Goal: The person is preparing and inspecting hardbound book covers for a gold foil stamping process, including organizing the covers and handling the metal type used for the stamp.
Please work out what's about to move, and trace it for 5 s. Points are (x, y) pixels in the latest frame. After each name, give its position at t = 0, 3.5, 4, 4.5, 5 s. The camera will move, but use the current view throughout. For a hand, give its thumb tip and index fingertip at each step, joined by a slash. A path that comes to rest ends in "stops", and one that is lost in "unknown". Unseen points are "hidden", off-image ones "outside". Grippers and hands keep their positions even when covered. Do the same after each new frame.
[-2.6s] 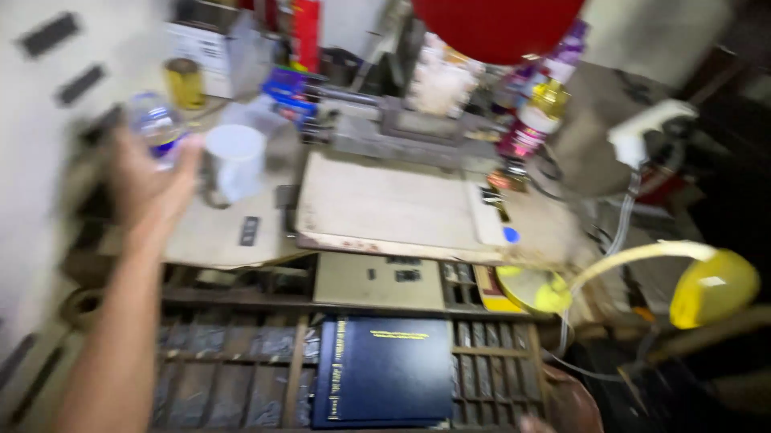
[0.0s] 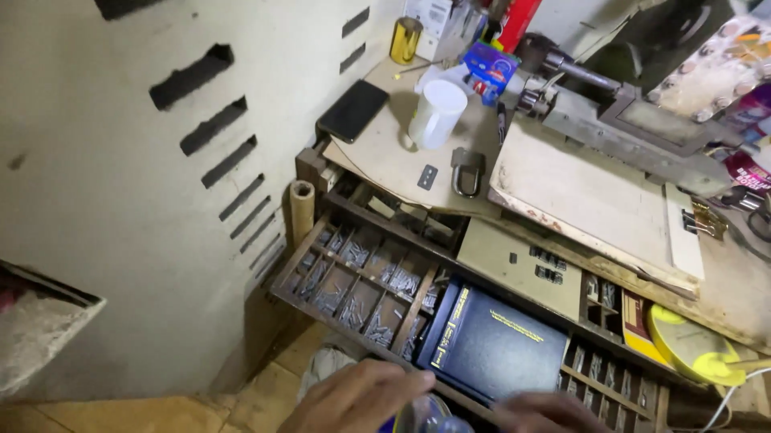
clear plastic water bottle with blue label: (422, 416) hidden hidden (460, 84) hidden
navy hardbound cover with gold lettering: (500, 346) (500, 346) (500, 346) (500, 346) (495, 372)

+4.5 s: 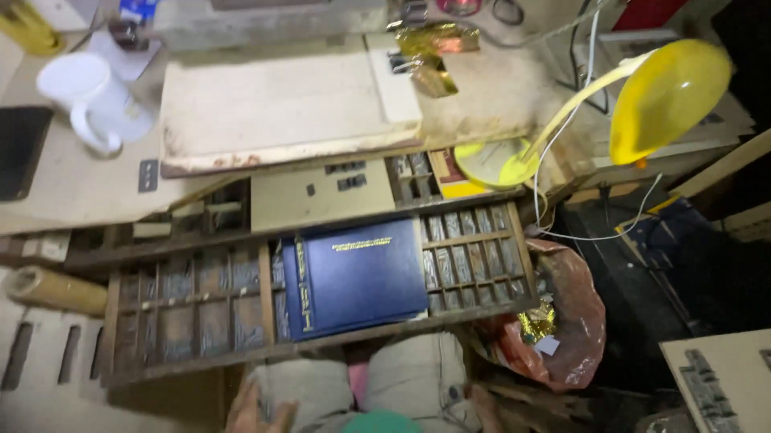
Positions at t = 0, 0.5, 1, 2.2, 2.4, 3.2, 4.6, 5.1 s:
navy hardbound cover with gold lettering: (359, 277) (359, 278) (328, 291) (334, 293) stops
black, orange and red rag: hidden (516, 353) (436, 328) (418, 350) (394, 304) (346, 285) (341, 286) (374, 283)
left hand: (286, 395)/(263, 372) (389, 337)/(372, 280) (393, 333)/(382, 300) (382, 337)/(381, 309) (351, 328)/(343, 306) (348, 375)/(337, 319) (335, 364)/(341, 315) (335, 367)/(344, 308)

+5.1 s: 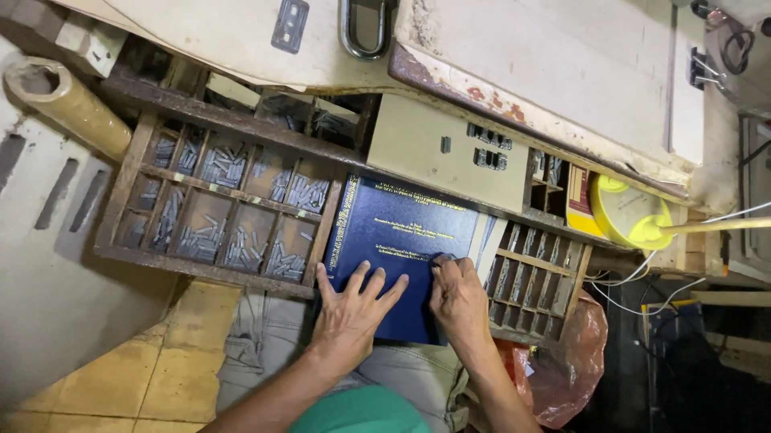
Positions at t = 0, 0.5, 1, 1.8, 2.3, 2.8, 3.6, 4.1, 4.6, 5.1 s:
black, orange and red rag: (441, 263) (429, 260) (430, 258) (426, 262) (440, 263) (454, 266) (421, 254) (411, 256) (424, 262) (463, 281)
left hand: (361, 326)/(404, 278) (365, 323)/(411, 272) (364, 327)/(411, 271) (363, 331)/(411, 272) (360, 332)/(409, 273) (358, 325)/(408, 273) (369, 323)/(388, 287) stops
right hand: (439, 274)/(438, 262) (426, 269)/(426, 257) (427, 267)/(428, 260) (427, 270)/(426, 259) (435, 272)/(433, 264) (450, 273)/(453, 261) (415, 263)/(415, 259) (406, 263)/(407, 259) (421, 273)/(420, 271) (467, 280)/(465, 271)

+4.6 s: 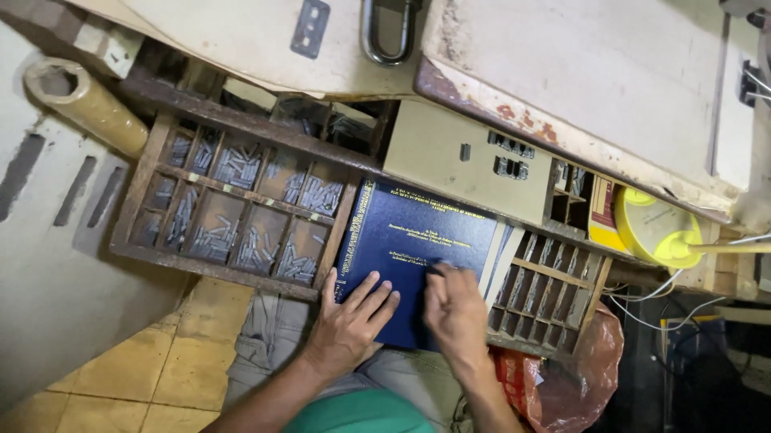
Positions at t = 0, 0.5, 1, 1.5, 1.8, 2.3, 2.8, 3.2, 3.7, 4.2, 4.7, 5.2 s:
navy hardbound cover with gold lettering: (414, 265) (412, 266) (406, 285) (276, 342) (233, 362) (210, 368) (214, 375) (232, 372) (230, 372) (229, 367) stops
black, orange and red rag: (438, 269) (478, 289) (462, 355) (418, 415) outside outside outside outside outside outside stops
left hand: (379, 327)/(395, 297) (378, 333)/(397, 296) (369, 298)/(363, 280) (167, 410)/(200, 378) outside/(131, 418) outside/(112, 425) outside/(114, 407) outside/(130, 384) outside/(142, 393) outside/(136, 396) outside/(138, 395) outside/(142, 385)
right hand: (435, 280)/(434, 278) (481, 289)/(480, 280) (468, 330)/(465, 316) (409, 384)/(398, 361) (423, 426)/(418, 392) (421, 416)/(413, 379) outside/(422, 392) outside/(425, 395) (422, 432)/(415, 390) (419, 421)/(415, 377) (414, 421)/(410, 375) (413, 423)/(408, 379)

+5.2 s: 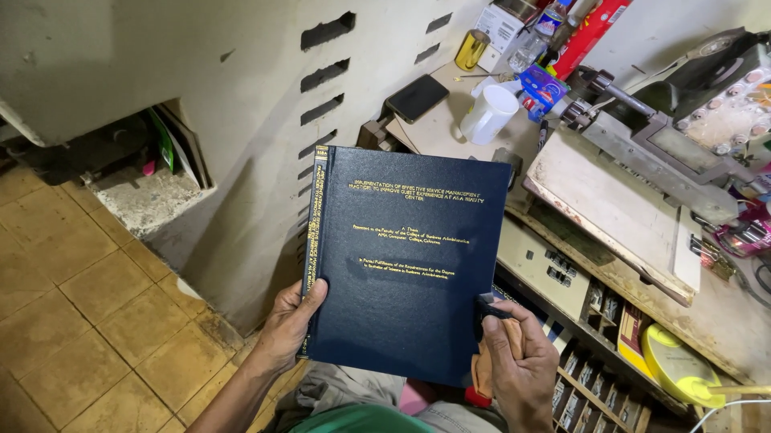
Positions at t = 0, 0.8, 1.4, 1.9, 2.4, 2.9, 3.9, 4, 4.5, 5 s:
navy hardbound cover with gold lettering: (404, 263) (402, 267) (396, 314) (410, 311) stops
black, orange and red rag: (492, 343) (489, 343) (460, 363) (451, 341) (433, 322) (440, 326) (434, 327) (444, 327) (432, 324) (438, 326)
left hand: (322, 284)/(341, 275) (323, 291)/(327, 302) (375, 316)/(366, 318) (393, 321)/(369, 289) (419, 345)/(425, 314) (419, 343)/(423, 317) (418, 343)/(423, 313) (421, 341)/(424, 313) (417, 342)/(423, 321) (417, 345)/(421, 324)
right hand: (489, 321)/(488, 306) (484, 320)/(484, 306) (460, 336)/(457, 332) (450, 344)/(450, 333) (428, 327)/(430, 315) (435, 331)/(436, 319) (431, 331)/(432, 323) (439, 330)/(440, 324) (431, 327)/(430, 318) (437, 330)/(436, 322)

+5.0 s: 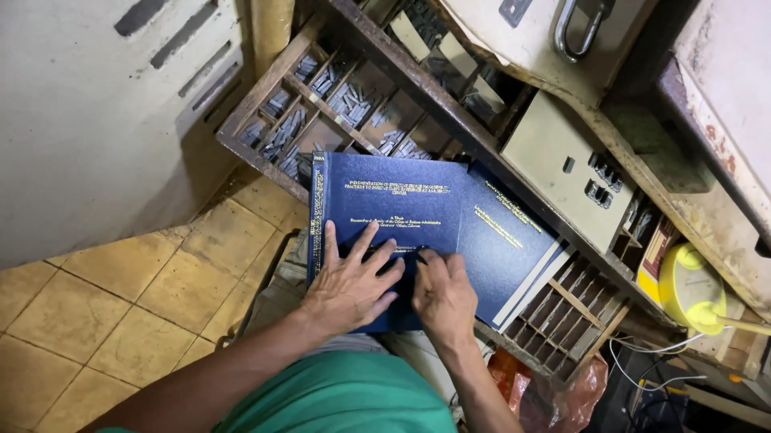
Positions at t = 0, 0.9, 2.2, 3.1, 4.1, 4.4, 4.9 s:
navy hardbound cover with gold lettering: (387, 243) (384, 242) (375, 244) (425, 304) (412, 309) (424, 300) (422, 292)
black, orange and red rag: (423, 255) (413, 256) (597, 338) outside outside hidden hidden
left hand: (396, 294)/(402, 263) (392, 294)/(400, 266) (335, 266)/(326, 254) (266, 332)/(300, 288) (255, 332)/(285, 264) (256, 352)/(294, 307) (261, 419)/(306, 338)
right hand: (421, 266)/(420, 253) (419, 265)/(414, 256) (613, 348)/(629, 339) (540, 378)/(504, 320) (538, 380)/(495, 381) (535, 346)/(489, 359) (518, 319)/(500, 345)

